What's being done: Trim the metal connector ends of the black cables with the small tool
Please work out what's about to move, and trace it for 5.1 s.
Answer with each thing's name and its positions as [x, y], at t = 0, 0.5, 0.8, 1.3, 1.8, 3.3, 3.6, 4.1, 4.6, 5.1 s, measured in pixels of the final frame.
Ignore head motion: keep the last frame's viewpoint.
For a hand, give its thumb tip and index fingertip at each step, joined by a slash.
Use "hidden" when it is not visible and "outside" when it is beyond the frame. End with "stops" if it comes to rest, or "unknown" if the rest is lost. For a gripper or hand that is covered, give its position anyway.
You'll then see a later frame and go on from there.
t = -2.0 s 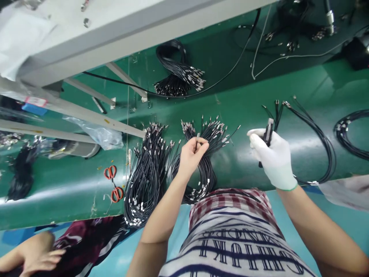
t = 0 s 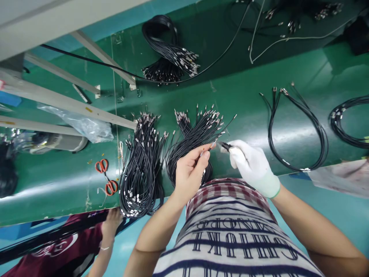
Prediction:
small black utility knife: [228, 147] [226, 147] [226, 151] [227, 153] [231, 153] [233, 150] [228, 155] [228, 153] stops
right hand: [229, 149]/[225, 155] [228, 150]/[226, 156] [229, 153]/[222, 155] [222, 157]/[220, 149] [226, 157]/[225, 147] [233, 154]/[225, 153] [223, 159]/[220, 150] [223, 156]/[222, 147] [223, 156]/[219, 148] [223, 155]/[221, 146]

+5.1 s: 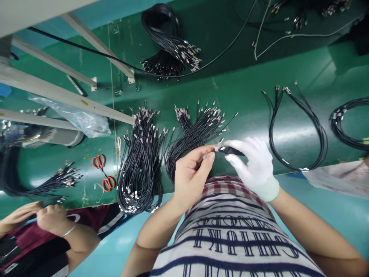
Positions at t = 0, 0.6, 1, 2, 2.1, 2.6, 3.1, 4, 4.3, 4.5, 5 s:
small black utility knife: [232, 151] [241, 146] [248, 141] [243, 130] [242, 130] [243, 132] [235, 128] [230, 133] [229, 131] [225, 128] [214, 134]
black cable with metal connector: [214, 148] [215, 148] [219, 139] [216, 125] [220, 128] [220, 128] [220, 128] hidden hidden hidden hidden
left hand: [213, 153]/[218, 147] [213, 153]/[219, 147] [218, 144]/[221, 140] [215, 123]/[217, 122] [216, 132]/[220, 132] [206, 126]/[206, 123] [204, 127]/[207, 124] [181, 119]/[178, 118] [182, 110]/[182, 109] [195, 117]/[198, 113] [201, 132]/[203, 129]
right hand: [226, 153]/[224, 144] [235, 150]/[228, 142] [248, 140]/[235, 144] [246, 128]/[235, 133] [244, 128]/[234, 134] [247, 132]/[236, 136] [238, 128]/[233, 139] [232, 133]/[231, 145] [230, 132]/[229, 143] [227, 129]/[227, 141] [214, 134]/[217, 144]

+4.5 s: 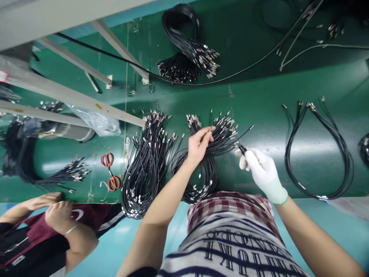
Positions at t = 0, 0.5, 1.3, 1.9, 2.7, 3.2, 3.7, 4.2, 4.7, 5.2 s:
small black utility knife: [243, 151] [228, 154] [232, 147] [225, 138] [221, 130] [219, 129] [219, 129] [218, 128] [219, 129] [216, 131]
left hand: [211, 132]/[214, 128] [215, 150]/[217, 146] [196, 127]/[189, 125] [204, 128]/[199, 129] [204, 127]/[201, 130] [202, 127]/[198, 127] [199, 125]/[200, 125] [198, 124]/[201, 125] [195, 128]/[198, 124] [198, 133]/[195, 134]
right hand: [246, 153]/[243, 165] [230, 155]/[230, 164] [234, 148]/[233, 160] [225, 138]/[224, 149] [221, 129]/[217, 137] [220, 128]/[215, 135] [220, 129]/[215, 135] [219, 128]/[215, 135] [220, 129]/[217, 138] [218, 131]/[215, 139]

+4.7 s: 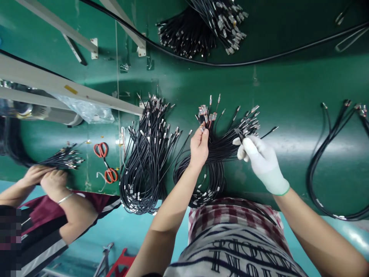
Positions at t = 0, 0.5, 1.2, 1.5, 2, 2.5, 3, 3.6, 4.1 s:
small black utility knife: [242, 138] [238, 140] [252, 146] [243, 140] [240, 138] [240, 138] [258, 163] [293, 172] [301, 172]
black cable with metal connector: hidden hidden hidden hidden hidden hidden hidden [261, 132] [264, 160]
left hand: [208, 130]/[211, 124] [210, 136]/[206, 136] [213, 123]/[209, 121] [215, 124]/[213, 124] [219, 126]/[215, 126] [212, 124]/[207, 125] [240, 138]/[243, 137] [263, 137]/[259, 136] [276, 162]/[272, 160]
right hand: [245, 140]/[236, 148] [241, 142]/[233, 149] [254, 147]/[244, 155] [246, 142]/[240, 153] [243, 138]/[235, 148] [244, 140]/[234, 148] [261, 164]/[251, 170] [299, 175]/[279, 175] [309, 177]/[287, 183]

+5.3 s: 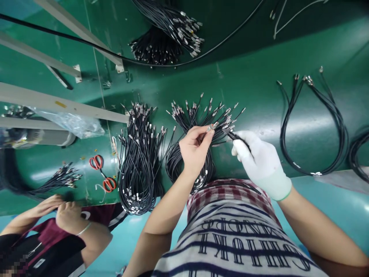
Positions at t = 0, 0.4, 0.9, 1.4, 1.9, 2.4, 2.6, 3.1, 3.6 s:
small black utility knife: [236, 138] [228, 140] [225, 142] [228, 140] [228, 140] [225, 145] [224, 145] [255, 141] [264, 165]
black cable with metal connector: [210, 129] [209, 137] [210, 139] [211, 136] [209, 137] [210, 138] [210, 138] [212, 96] hidden
left hand: [213, 132]/[213, 129] [213, 137]/[212, 140] [213, 139]/[213, 140] [212, 137]/[212, 139] [212, 138]/[212, 139] [211, 139]/[213, 139] [210, 138]/[213, 138] [201, 107]/[186, 97] [193, 135]/[184, 123]
right hand: [236, 142]/[230, 136] [226, 144]/[223, 136] [224, 145]/[223, 138] [227, 144]/[223, 139] [229, 145]/[221, 137] [221, 148]/[220, 141] [219, 147]/[217, 141] [260, 134]/[246, 131] [266, 155]/[250, 148]

